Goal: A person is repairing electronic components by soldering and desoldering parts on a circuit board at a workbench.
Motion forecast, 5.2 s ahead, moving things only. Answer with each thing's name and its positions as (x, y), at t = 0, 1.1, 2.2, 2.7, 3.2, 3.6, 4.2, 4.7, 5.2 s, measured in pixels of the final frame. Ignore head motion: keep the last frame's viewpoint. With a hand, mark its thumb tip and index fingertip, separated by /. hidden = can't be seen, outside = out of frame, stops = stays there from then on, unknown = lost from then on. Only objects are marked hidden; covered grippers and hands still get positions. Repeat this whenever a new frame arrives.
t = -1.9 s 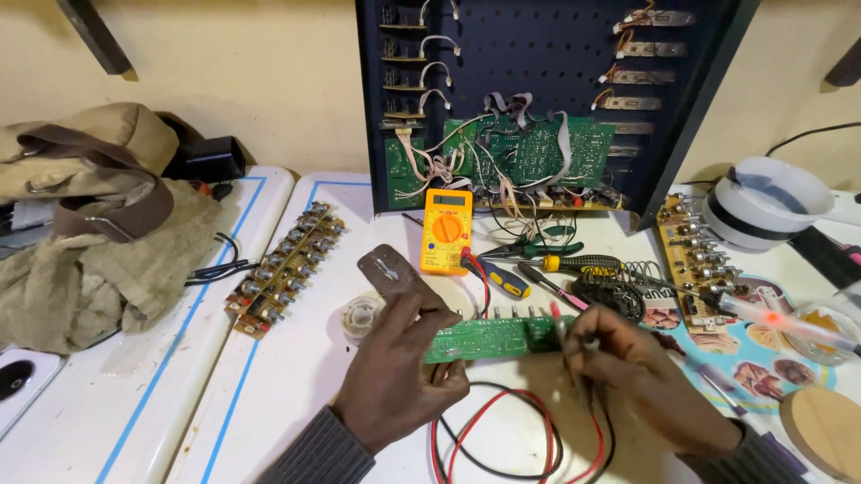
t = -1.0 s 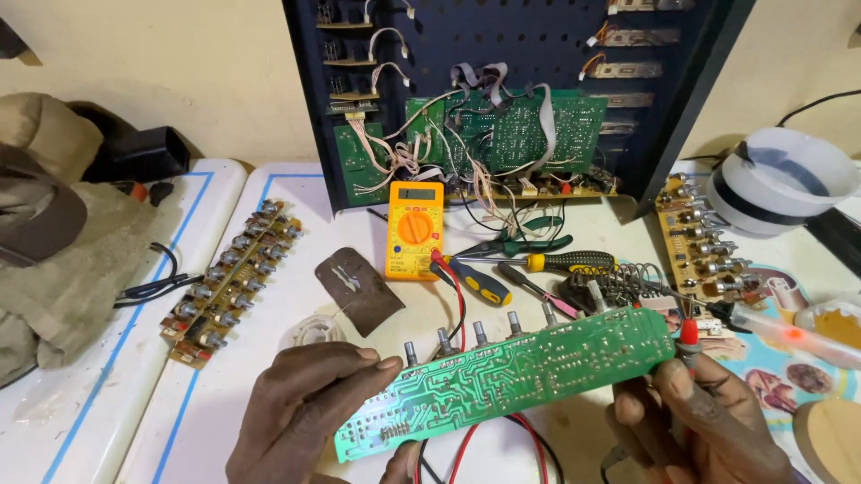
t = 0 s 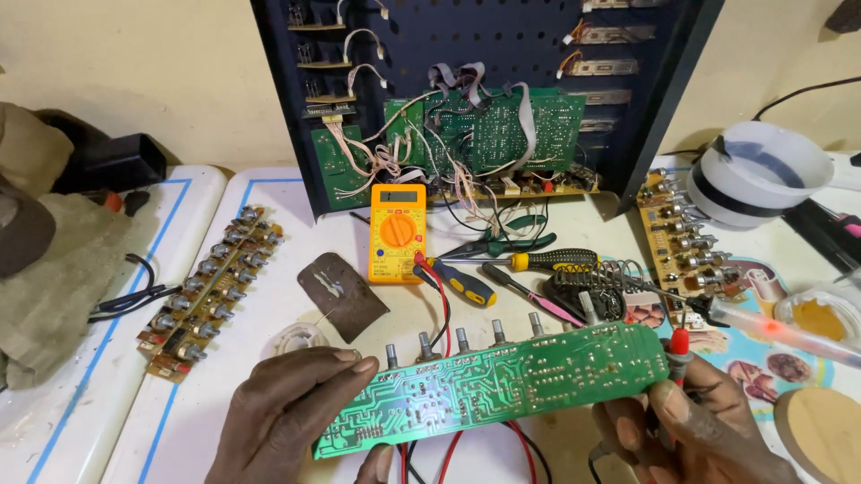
long green circuit board with knobs: (495, 387) (502, 371) (447, 400) (392, 424) (406, 433) (417, 406) (438, 424) (467, 382) (473, 385)
soldering iron with glowing clear handle: (764, 325) (764, 325) (764, 325) (743, 313) (621, 364) (519, 407) (526, 398) (553, 375) (707, 208)
red multimeter probe: (678, 363) (643, 346) (515, 346) (483, 358) stops
left hand: (388, 425)/(366, 358) (384, 404)/(356, 374) (438, 436)/(439, 342) (383, 378)/(401, 312) (417, 400)/(404, 306) (422, 399)/(378, 363) outside/(421, 409) (401, 375)/(395, 356) (399, 364)/(397, 342)
right hand: (662, 386)/(628, 354) (627, 364)/(608, 365) (516, 343)/(501, 306) (777, 307)/(727, 279) (746, 470)/(707, 405) outside/(446, 373) (459, 451)/(460, 371) (504, 425)/(494, 356) (643, 303)/(621, 230)

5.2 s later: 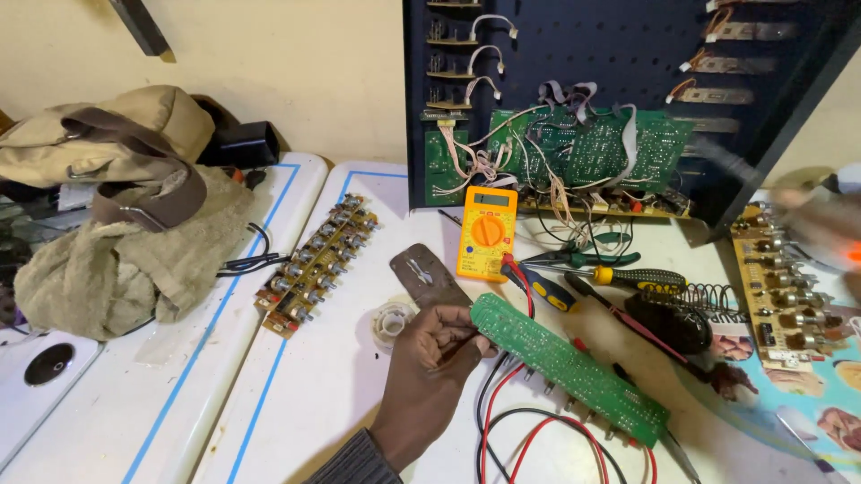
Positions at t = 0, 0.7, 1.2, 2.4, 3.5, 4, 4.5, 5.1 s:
long green circuit board with knobs: (568, 367) (564, 360) (568, 358) (569, 361) (597, 377) (597, 377) (597, 377) (563, 346)
soldering iron with glowing clear handle: (821, 231) (656, 365) (658, 362) (665, 342) (505, 356) (504, 368) (608, 375) (629, 385)
left hand: (488, 343)/(487, 323) (492, 335)/(485, 328) (500, 342)/(493, 327) (508, 348)/(494, 327) (423, 319)/(435, 293) (427, 320)/(435, 292) (431, 316)/(435, 293) (517, 349)/(485, 290)
right hand: (740, 316)/(722, 245) (626, 357)/(621, 343) (641, 350)/(643, 354) (647, 323)/(668, 334) (484, 346)/(493, 345) (477, 353)/(487, 356) (569, 356)/(562, 343) (587, 389)/(574, 340)

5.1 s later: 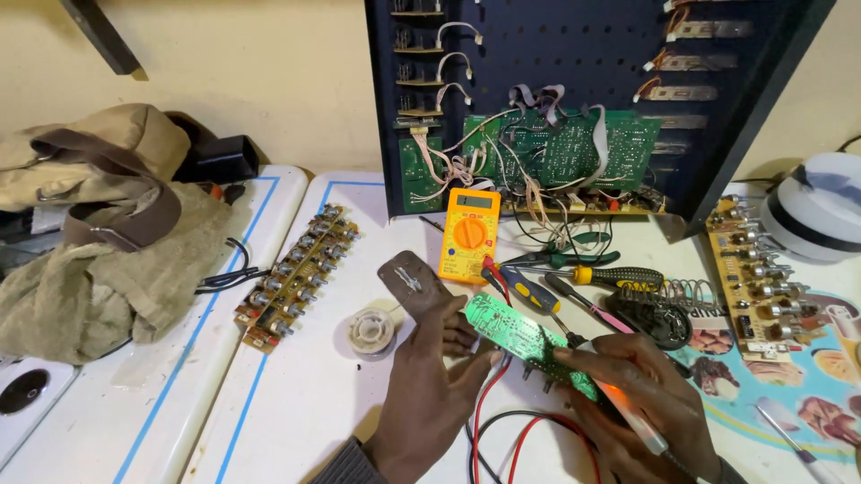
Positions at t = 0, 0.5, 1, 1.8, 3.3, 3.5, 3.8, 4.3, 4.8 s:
soldering iron with glowing clear handle: (608, 390) (652, 383) (651, 380) (646, 376) (621, 413) (614, 422) (607, 422) stops
left hand: (501, 356)/(467, 298) (476, 342)/(469, 297) stops
right hand: (571, 394)/(556, 346) (620, 373)/(622, 362) (623, 371)/(623, 372) (618, 364)/(621, 368) (578, 398)/(590, 378) (572, 400)/(585, 383) (568, 408)/(581, 389) (560, 416)/(566, 396) (561, 413)/(576, 395)

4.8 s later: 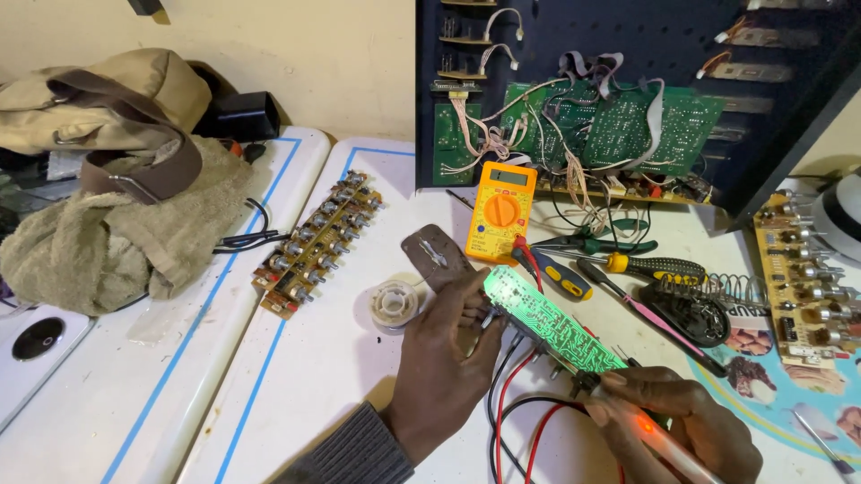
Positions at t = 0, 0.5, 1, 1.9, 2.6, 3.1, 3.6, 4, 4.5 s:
long green circuit board with knobs: (568, 340) (573, 340) (571, 342) (571, 345) (566, 339) (548, 340) (530, 382) (536, 384) (530, 388)
soldering iron with glowing clear handle: (638, 418) (679, 383) (673, 380) (665, 367) (660, 369) (731, 367) (740, 373) (735, 375) (727, 371)
left hand: (502, 323)/(490, 270) (530, 327)/(511, 286) (506, 325)/(491, 281) (502, 320)/(500, 291) (518, 340)/(491, 275) (503, 312)/(486, 267) (536, 306)/(542, 291) (540, 315)/(548, 305) (539, 315)/(550, 309)
right hand: (591, 404)/(609, 387) (651, 377)/(655, 361) (646, 369)/(640, 354) (636, 355)/(630, 352) (625, 361)/(624, 347) (694, 356)/(692, 334) (698, 356)/(699, 340) (696, 360)/(697, 343) (694, 357)/(694, 346)

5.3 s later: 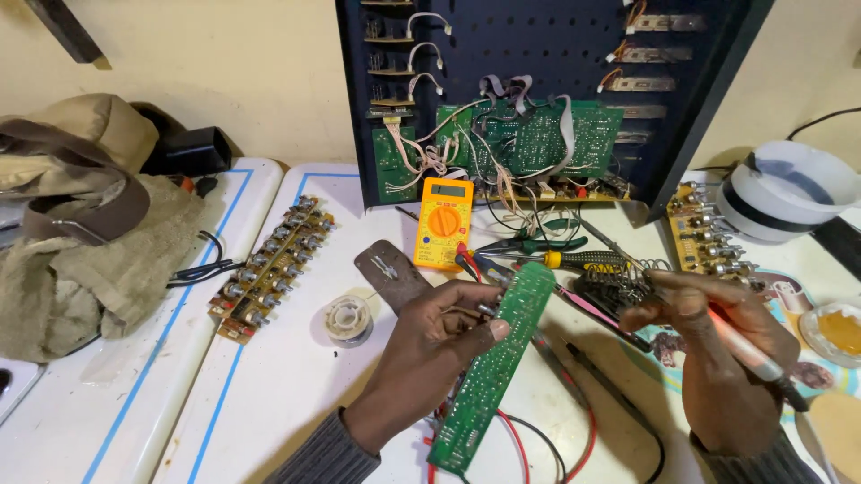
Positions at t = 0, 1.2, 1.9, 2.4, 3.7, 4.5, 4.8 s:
long green circuit board with knobs: (492, 366) (487, 348) (456, 306) stops
soldering iron with glowing clear handle: (708, 316) (640, 358) (594, 414) (702, 321) (662, 384) (699, 338) (685, 320)
pink and black tweezers: (581, 304) (584, 313) (501, 337) (471, 329) (490, 343) (490, 365) (473, 341)
left hand: (507, 326)/(509, 297) (465, 368)/(500, 325) (515, 354)/(518, 365) (461, 342)/(470, 322) (466, 380)/(487, 332) (463, 407)/(515, 344) (443, 372)/(476, 331)
right hand: (678, 288)/(663, 274) (607, 358)/(600, 325) outside/(535, 437) (674, 296)/(683, 314) (620, 363)/(631, 379) (665, 316)/(679, 318) (670, 308)/(659, 317)

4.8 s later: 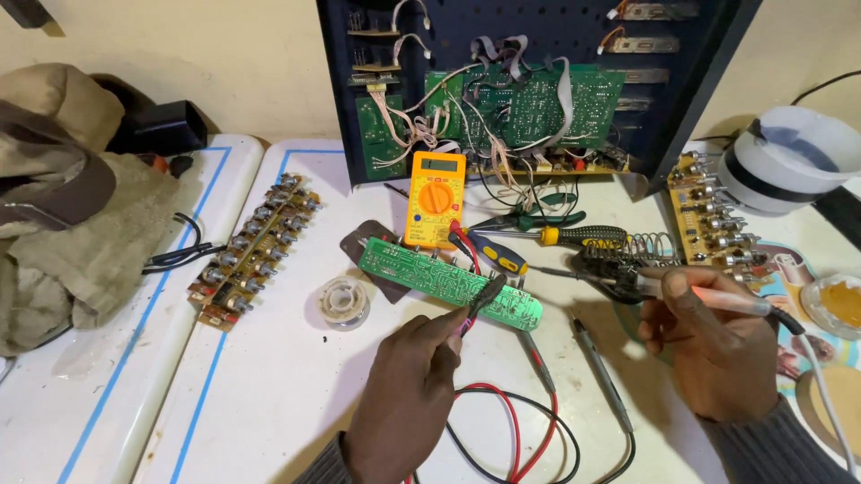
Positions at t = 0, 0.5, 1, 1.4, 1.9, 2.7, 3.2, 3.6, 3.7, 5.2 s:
long green circuit board with knobs: (451, 284) (455, 283) (486, 273) (503, 261) (501, 257) (539, 229) (537, 249) (521, 296) (527, 283) (525, 246)
soldering iron with glowing clear handle: (689, 292) (580, 311) (603, 389) (608, 359) (613, 349) (656, 314) (635, 328) (595, 404) (593, 378) (640, 336)
pink and black tweezers: (468, 319) (434, 288) (462, 259) (483, 241) (504, 254) (494, 288) (436, 293) (390, 259) (394, 258) (491, 285)
left hand: (438, 352)/(471, 308) (431, 306)/(436, 299) (458, 280)/(461, 263) (477, 258)/(481, 242) (495, 282)/(492, 246) (472, 308)/(488, 274) (411, 311)/(434, 278) (400, 265)/(409, 238) (396, 269)/(409, 234) (520, 313)/(507, 295)
right hand: (674, 279)/(661, 289) (539, 330)/(533, 283) (550, 393)/(559, 346) (542, 355)/(565, 315) (528, 371)/(577, 297) (596, 340)/(643, 291) (562, 336)/(600, 288) (524, 376)/(549, 347) (520, 359)/(550, 338) (599, 349)/(602, 308)

